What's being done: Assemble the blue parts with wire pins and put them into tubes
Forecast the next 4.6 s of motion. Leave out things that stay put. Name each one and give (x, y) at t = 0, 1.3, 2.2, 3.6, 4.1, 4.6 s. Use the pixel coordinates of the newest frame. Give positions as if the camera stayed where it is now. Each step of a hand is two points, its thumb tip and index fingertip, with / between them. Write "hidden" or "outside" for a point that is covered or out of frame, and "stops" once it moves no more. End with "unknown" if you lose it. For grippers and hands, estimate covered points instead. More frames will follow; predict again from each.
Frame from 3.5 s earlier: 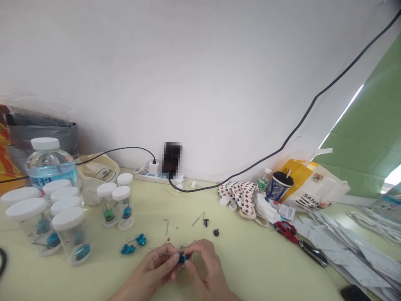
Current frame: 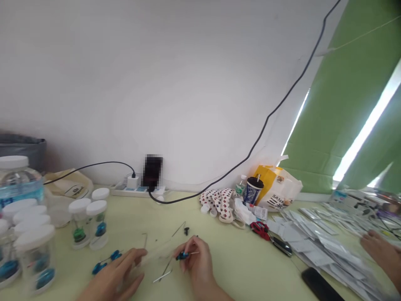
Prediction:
blue part with wire pin: (182, 256) (160, 272) (135, 296) (132, 275) stops
clear plastic tube: (157, 253) (153, 273) (143, 293) (146, 268) (145, 264) (144, 262)
left hand: (141, 273)/(147, 257) (143, 289)/(153, 267) outside/(155, 281) (142, 274)/(149, 260) (143, 274)/(148, 258) (144, 269)/(147, 255)
right hand: (195, 236)/(188, 255) (180, 246)/(183, 264) (160, 289)/(169, 274) (184, 251)/(179, 259) (195, 241)/(193, 234) (199, 242)/(197, 239)

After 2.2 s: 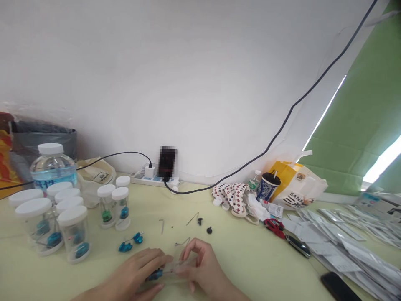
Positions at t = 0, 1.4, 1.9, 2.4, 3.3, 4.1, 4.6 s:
blue part with wire pin: (155, 274) (152, 255) stops
clear plastic tube: (162, 273) (165, 250) (164, 247) stops
left hand: (157, 282)/(173, 263) (161, 255)/(167, 244) (162, 256)/(166, 242) (163, 251)/(165, 239) stops
right hand: (178, 271)/(185, 258) (199, 239)/(194, 246) (209, 231)/(207, 224) (212, 231)/(211, 228) (219, 221)/(218, 215) (222, 215)/(221, 207) (216, 214)/(214, 213)

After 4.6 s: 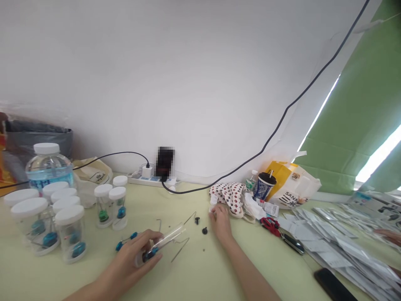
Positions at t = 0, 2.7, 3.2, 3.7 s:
blue part with wire pin: (150, 253) (133, 258) hidden hidden
clear plastic tube: (161, 245) (135, 251) (148, 190) (145, 194)
white tube cap: hidden (144, 227) (148, 174) (145, 183)
left hand: (160, 251)/(163, 241) (137, 260)/(140, 243) (158, 189)/(154, 183) (152, 190)/(150, 174)
right hand: (213, 214)/(211, 212) (152, 290)/(166, 256) unknown

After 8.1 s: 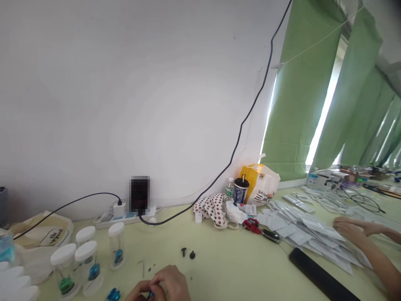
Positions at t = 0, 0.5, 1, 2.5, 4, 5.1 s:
blue metal part: (150, 295) (150, 297) (150, 296) (143, 297) outside outside
wire pin: hidden hidden hidden (143, 273) outside outside
small hex key: (143, 268) (143, 268) (143, 268) (143, 268) (143, 271) (165, 255)
right hand: (156, 287)/(151, 289) (158, 288)/(152, 290) (156, 287)/(149, 288) (173, 261)/(169, 255) (153, 275)/(146, 272) (170, 254)/(164, 256)

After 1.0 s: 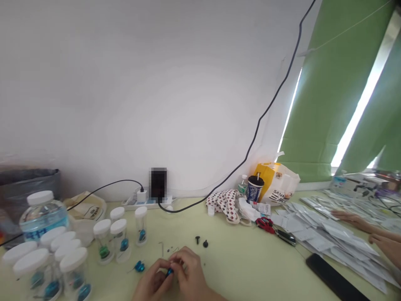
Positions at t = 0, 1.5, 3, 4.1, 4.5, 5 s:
blue metal part: (169, 271) (163, 271) outside outside (175, 294) (176, 284)
wire pin: hidden (163, 251) (184, 299) (186, 298) (181, 273) (182, 268)
small hex key: (162, 248) (162, 248) (162, 249) (181, 238) (213, 260) (207, 262)
right hand: (174, 264)/(168, 264) (189, 245)/(185, 239) (171, 254)/(165, 250) (185, 238)/(180, 240) (218, 257)/(212, 260) (212, 260)/(207, 264)

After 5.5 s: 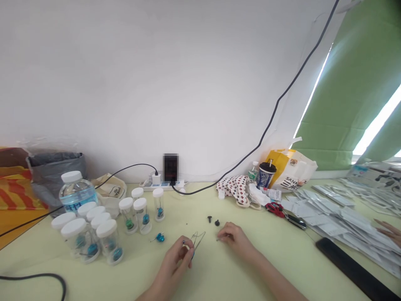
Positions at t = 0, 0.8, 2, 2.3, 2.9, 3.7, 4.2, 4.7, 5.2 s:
blue metal part: (192, 254) (192, 255) (192, 255) (192, 254) (192, 254) (188, 248) (189, 244) stops
wire pin: (196, 241) (196, 240) (196, 239) (196, 239) (195, 239) (187, 231) (187, 229) (191, 229) (192, 230)
small hex key: (217, 238) (215, 237) (214, 237) (214, 237) (215, 236) (202, 236) (194, 238) hidden hidden
left hand: (192, 250)/(192, 254) (192, 249)/(192, 255) (193, 250)/(193, 254) (192, 250)/(192, 254) (192, 248)/(192, 253) (190, 240)/(188, 246) (190, 241)/(189, 241) (194, 245)/(191, 244) (195, 247)/(188, 246)
right hand: (224, 238)/(217, 239) (221, 236)/(215, 237) (219, 236)/(212, 238) (220, 235)/(213, 238) (222, 234)/(215, 238) (209, 233)/(203, 237) (199, 235)/(194, 241) (198, 237)/(193, 242) (196, 239)/(192, 243)

